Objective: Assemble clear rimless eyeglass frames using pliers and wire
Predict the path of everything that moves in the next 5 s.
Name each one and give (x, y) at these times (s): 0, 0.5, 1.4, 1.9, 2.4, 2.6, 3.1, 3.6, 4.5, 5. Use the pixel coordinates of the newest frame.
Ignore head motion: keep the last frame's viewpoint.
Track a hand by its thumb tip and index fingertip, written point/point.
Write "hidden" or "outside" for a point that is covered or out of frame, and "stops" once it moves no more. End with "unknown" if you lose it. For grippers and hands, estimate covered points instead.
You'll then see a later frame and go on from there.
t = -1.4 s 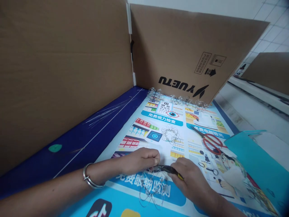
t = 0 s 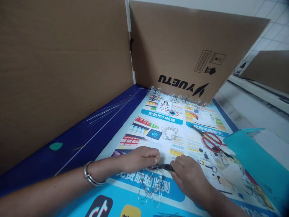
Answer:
yellow-handled needle-nose pliers: (168, 167) (170, 167) (168, 167) (168, 168) (176, 163) (176, 162) (175, 162) (174, 159) (175, 159) (177, 159)
beaded wire frame with dark band: (151, 181) (152, 179) (152, 181) (151, 181) (155, 175) (155, 174) (157, 174) (161, 172) (164, 176) (163, 174)
left hand: (159, 161)/(155, 166) (158, 159)/(156, 165) (159, 159)/(154, 166) (158, 159)/(154, 166) (158, 156)/(155, 163) (158, 156)/(155, 163) (160, 157)/(156, 163) (157, 156)/(157, 158) (163, 160)/(164, 158) (162, 155)/(163, 158)
right hand: (173, 170)/(174, 173) (172, 171)/(174, 174) (173, 170)/(173, 171) (173, 171)/(173, 173) (179, 166)/(179, 167) (178, 165)/(178, 165) (178, 165)/(179, 166) (185, 163)/(178, 158) (186, 162)/(181, 160) (185, 162)/(183, 160)

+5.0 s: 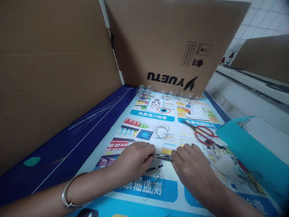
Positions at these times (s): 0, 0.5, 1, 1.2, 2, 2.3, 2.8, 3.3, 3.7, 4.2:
yellow-handled needle-nose pliers: (168, 157) (168, 163) (167, 161) (165, 161) (163, 163) (164, 163) (164, 162) (167, 159) (173, 152) (169, 160)
beaded wire frame with dark band: (153, 176) (153, 170) (154, 169) (154, 170) (153, 176) (153, 175) (154, 174) (152, 167) stops
left hand: (151, 156)/(152, 159) (146, 155)/(148, 156) (150, 158)/(151, 159) (148, 159)/(150, 160) (151, 157)/(144, 165) (149, 158)/(143, 165) (150, 156)/(145, 164) (148, 149)/(143, 158) stops
right hand: (175, 160)/(173, 158) (171, 166)/(175, 167) (177, 163)/(175, 165) (177, 165)/(175, 168) (173, 165)/(172, 168) (174, 165)/(173, 167) (175, 164)/(172, 165) (178, 161)/(174, 159) (176, 156)/(177, 155) (172, 165)/(173, 163)

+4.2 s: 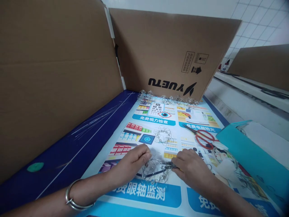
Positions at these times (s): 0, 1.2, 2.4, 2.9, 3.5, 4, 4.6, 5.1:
yellow-handled needle-nose pliers: (171, 165) (169, 160) (176, 166) (170, 168) (167, 167) (165, 169) (162, 171) (166, 170)
beaded wire frame with dark band: (155, 169) (156, 171) (157, 176) (157, 178) (157, 181) (158, 186) (156, 188) (155, 184)
left hand: (151, 153)/(147, 161) (153, 157)/(149, 165) (154, 160)/(152, 166) (154, 162)/(154, 168) (154, 162)/(154, 168) (152, 163)/(153, 168) (152, 166)/(150, 172) (153, 162)/(152, 167)
right hand: (174, 169)/(176, 167) (174, 163)/(173, 158) (178, 170)/(180, 169) (175, 171)/(177, 172) (178, 170)/(175, 172) (176, 171)/(174, 174) (173, 174)/(171, 176) (177, 173)/(175, 175)

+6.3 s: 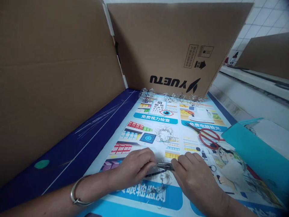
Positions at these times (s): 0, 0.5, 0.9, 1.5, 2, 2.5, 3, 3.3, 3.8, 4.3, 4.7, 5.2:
yellow-handled needle-nose pliers: (168, 166) (167, 169) (167, 168) (166, 168) (167, 169) (168, 168) (170, 170) (169, 170) (168, 172) (169, 171) (172, 166) (169, 166)
left hand: (153, 163)/(152, 167) (153, 163)/(152, 166) (153, 164)/(152, 167) (153, 165)/(153, 169) (153, 166)/(153, 171) (153, 165)/(153, 170) (152, 168)/(155, 169) (153, 171)/(155, 172) (151, 176)/(154, 175) (150, 170)/(154, 171) (150, 165)/(152, 167) (152, 164)/(153, 167)
right hand: (176, 170)/(172, 164) (175, 171)/(173, 168) (175, 169)/(173, 166) (174, 170)/(174, 171) (173, 171)/(175, 175) (173, 173)/(174, 172) (175, 173)/(176, 172) (176, 173)/(175, 172) (177, 173)/(173, 170) (179, 173)/(173, 169) (179, 170)/(175, 164) (183, 172)/(176, 166)

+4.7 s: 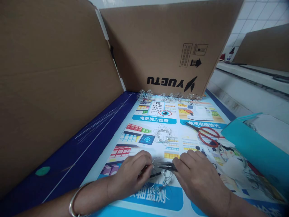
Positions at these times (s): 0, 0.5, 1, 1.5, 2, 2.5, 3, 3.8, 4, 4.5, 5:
yellow-handled needle-nose pliers: (170, 166) (168, 167) (167, 167) (166, 168) (167, 169) (167, 170) (168, 171) (170, 171) (169, 171) (168, 172) (170, 165)
left hand: (149, 166)/(151, 168) (151, 165)/(151, 169) (152, 166)/(152, 170) (152, 166)/(152, 171) (152, 166)/(152, 170) (152, 167)/(153, 172) (151, 168)/(152, 173) (150, 167)/(151, 172) (151, 168)/(152, 173) (151, 170)/(152, 174) (151, 165)/(151, 169)
right hand: (177, 169)/(174, 164) (182, 172)/(174, 166) (179, 172)/(174, 169) (179, 175)/(173, 170) (180, 176)/(173, 171) (181, 177)/(174, 173) (177, 176)/(176, 177) (177, 176)/(175, 171) (177, 175)/(174, 171) (175, 176)/(176, 178) (175, 169)/(175, 167)

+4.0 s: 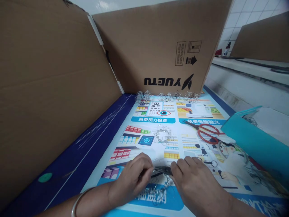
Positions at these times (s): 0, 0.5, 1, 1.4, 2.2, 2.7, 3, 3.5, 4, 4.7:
yellow-handled needle-nose pliers: (168, 171) (167, 172) (169, 164) (178, 152) (180, 157) (179, 152) stops
beaded wire frame with dark band: (158, 184) (158, 185) (158, 177) (149, 171) (152, 176) (157, 170) (158, 167) (156, 170) (154, 173) (153, 172)
left hand: (149, 169)/(151, 174) (150, 171)/(151, 175) (150, 165)/(150, 170) (148, 157)/(148, 162) (137, 174)/(138, 172) (148, 180)/(147, 168) (149, 172)/(149, 162) (140, 167)/(144, 161) (135, 175)/(143, 171) (141, 175)/(149, 176)
right hand: (176, 175)/(174, 170) (175, 175)/(175, 177) (174, 168)/(175, 166) (180, 155)/(180, 148) (179, 170)/(175, 165) (171, 170)/(167, 162) (173, 167)/(170, 165) (176, 171)/(169, 171) (173, 175)/(169, 176) (177, 174)/(169, 173)

